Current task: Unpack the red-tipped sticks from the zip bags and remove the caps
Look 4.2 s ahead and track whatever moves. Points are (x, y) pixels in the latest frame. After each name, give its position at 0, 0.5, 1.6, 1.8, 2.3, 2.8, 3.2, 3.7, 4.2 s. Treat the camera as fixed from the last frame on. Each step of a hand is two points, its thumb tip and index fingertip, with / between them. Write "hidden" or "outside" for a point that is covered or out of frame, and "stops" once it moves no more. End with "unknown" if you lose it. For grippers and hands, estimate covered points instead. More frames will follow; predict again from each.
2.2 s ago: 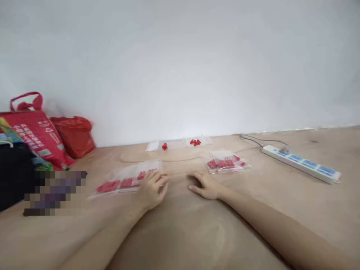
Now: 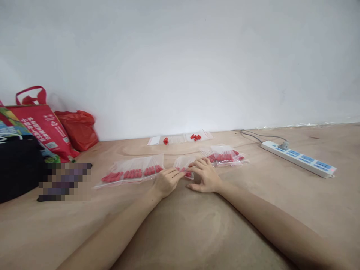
clear zip bag: (184, 164) (183, 166) (183, 166) (183, 165) (182, 166) (182, 166) (182, 165) (182, 166) (179, 169)
left hand: (182, 175)/(185, 176) (180, 176)/(181, 179) (179, 178)/(184, 179) (180, 178)/(184, 180) (179, 178)/(183, 180) (178, 179)/(182, 181) (176, 178)/(180, 180) (179, 180)/(182, 182) (182, 184)/(182, 187)
right hand: (188, 186)/(185, 172) (188, 176)/(186, 179) (187, 177)/(184, 178) (187, 177)/(184, 177) (186, 177)/(187, 178) (182, 178)/(180, 178) (181, 177)/(180, 177) (183, 176)/(184, 178) (190, 173)/(187, 173)

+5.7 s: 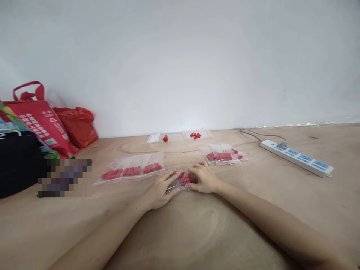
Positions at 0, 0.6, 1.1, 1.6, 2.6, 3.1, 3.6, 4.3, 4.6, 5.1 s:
bunch of red-tipped sticks: hidden (203, 152) (198, 158) stops
bunch of red-tipped sticks: hidden hidden hidden hidden hidden (184, 179) (181, 182) (203, 157) (195, 152) (190, 160)
left hand: (178, 190)/(181, 174) (172, 185)/(174, 173) (168, 185)/(174, 174) (170, 186)/(177, 173) (176, 187)/(180, 174) (175, 187)/(179, 174) (175, 187)/(178, 175) (176, 192)/(179, 175) (176, 192)/(180, 176) (176, 193)/(179, 178)
right hand: (188, 186)/(187, 179) (206, 152)/(207, 149) (199, 168)/(195, 166) (193, 178)/(192, 175) (186, 185)/(188, 178) (193, 179)/(188, 177) (187, 185)/(184, 181) (211, 156)/(207, 155) (202, 153)/(199, 152) (192, 167)/(192, 166)

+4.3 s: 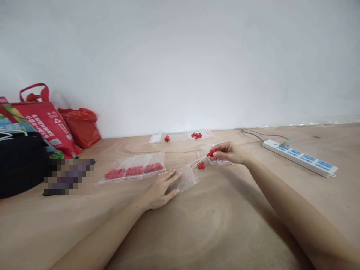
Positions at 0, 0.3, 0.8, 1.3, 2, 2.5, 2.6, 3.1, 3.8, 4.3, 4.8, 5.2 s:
clear zip bag: (182, 179) (183, 180) (182, 180) (183, 180) (175, 191) (147, 162) (141, 161) (145, 161) stops
clear zip bag: (154, 164) (154, 164) (154, 164) (154, 164) (154, 164) (154, 164) (154, 164) (157, 164) (171, 168) stops
bunch of red-tipped sticks: (205, 157) (197, 151) (192, 160) stops
left hand: (178, 191)/(181, 174) (178, 192)/(181, 176) (178, 192)/(181, 178) (177, 193)/(181, 178) (178, 185)/(178, 177) (142, 160)/(141, 155) (135, 161)/(132, 154) (154, 178)/(162, 173) (180, 176)/(181, 180) (179, 180)/(180, 181) (178, 176)/(179, 179) (177, 177)/(179, 181)
right hand: (213, 156)/(209, 155) (203, 153)/(200, 152) (193, 167)/(194, 166) (197, 169)/(196, 165) (195, 203)/(186, 192) (195, 197)/(188, 188) (195, 197)/(188, 188) (195, 197)/(189, 190) (191, 179)/(184, 178) (186, 177)/(184, 178) (182, 178)/(182, 179) (181, 177)/(182, 179)

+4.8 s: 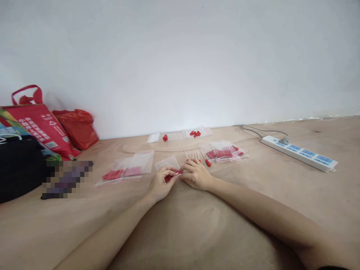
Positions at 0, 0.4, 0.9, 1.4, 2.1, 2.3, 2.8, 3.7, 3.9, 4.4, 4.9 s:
clear zip bag: (169, 167) (169, 166) (170, 171) (180, 186) stops
left hand: (177, 176)/(178, 178) (176, 176)/(177, 181) (168, 170)/(170, 172) (178, 195)/(183, 176) (183, 194)/(184, 175) (182, 193)/(184, 175) (182, 193)/(183, 176) (178, 184)/(182, 177) stops
right hand: (181, 177)/(180, 179) (180, 176)/(180, 178) (180, 182)/(179, 185) (193, 181)/(195, 185) (193, 183)/(189, 178) (192, 186)/(186, 180) (191, 184)/(185, 180) (192, 187)/(186, 181) (191, 184)/(187, 181) (195, 185)/(187, 180) (198, 184)/(194, 181)

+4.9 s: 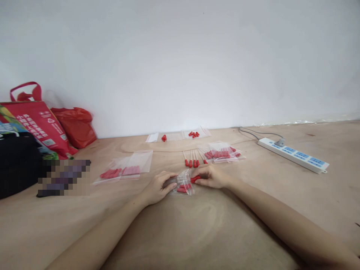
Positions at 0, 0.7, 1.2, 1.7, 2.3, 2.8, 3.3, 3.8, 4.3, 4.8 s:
bunch of red-tipped sticks: (188, 181) (205, 162) (200, 153) (197, 157) stops
bunch of red-tipped sticks: (178, 189) (178, 189) (178, 189) (178, 189) (178, 189) (178, 189) (179, 188) (181, 183) (188, 183) (204, 165)
right hand: (196, 183)/(192, 181) (213, 161)/(211, 158) (202, 155)/(199, 154) (194, 162)/(195, 160) (200, 157)/(200, 159) (194, 176)/(195, 177) (186, 196)/(184, 189) (187, 190)/(185, 181) (193, 189)/(193, 182) (209, 165)/(208, 163)

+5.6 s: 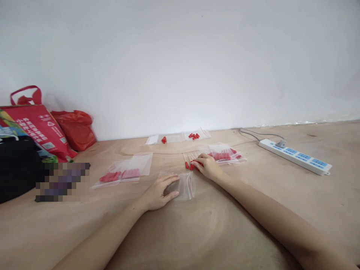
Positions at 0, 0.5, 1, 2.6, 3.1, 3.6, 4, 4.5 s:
clear zip bag: (179, 186) (179, 186) (179, 189) (143, 161) stops
clear zip bag: (112, 174) (112, 174) (112, 174) (105, 172) (168, 180) (175, 192) (175, 188) (175, 188)
left hand: (177, 193)/(181, 179) (177, 193)/(181, 179) (177, 184)/(179, 175) (107, 163)/(105, 165) (168, 179)/(163, 172) (180, 207)/(179, 207) (187, 198)/(190, 179) (188, 198)/(190, 179)
right hand: (193, 162)/(192, 164) (194, 186)/(185, 185) (196, 190)/(188, 194) (194, 187)/(188, 187) (194, 187)/(188, 187) (194, 187)/(188, 186) (195, 187)/(193, 187) (194, 187)/(194, 187)

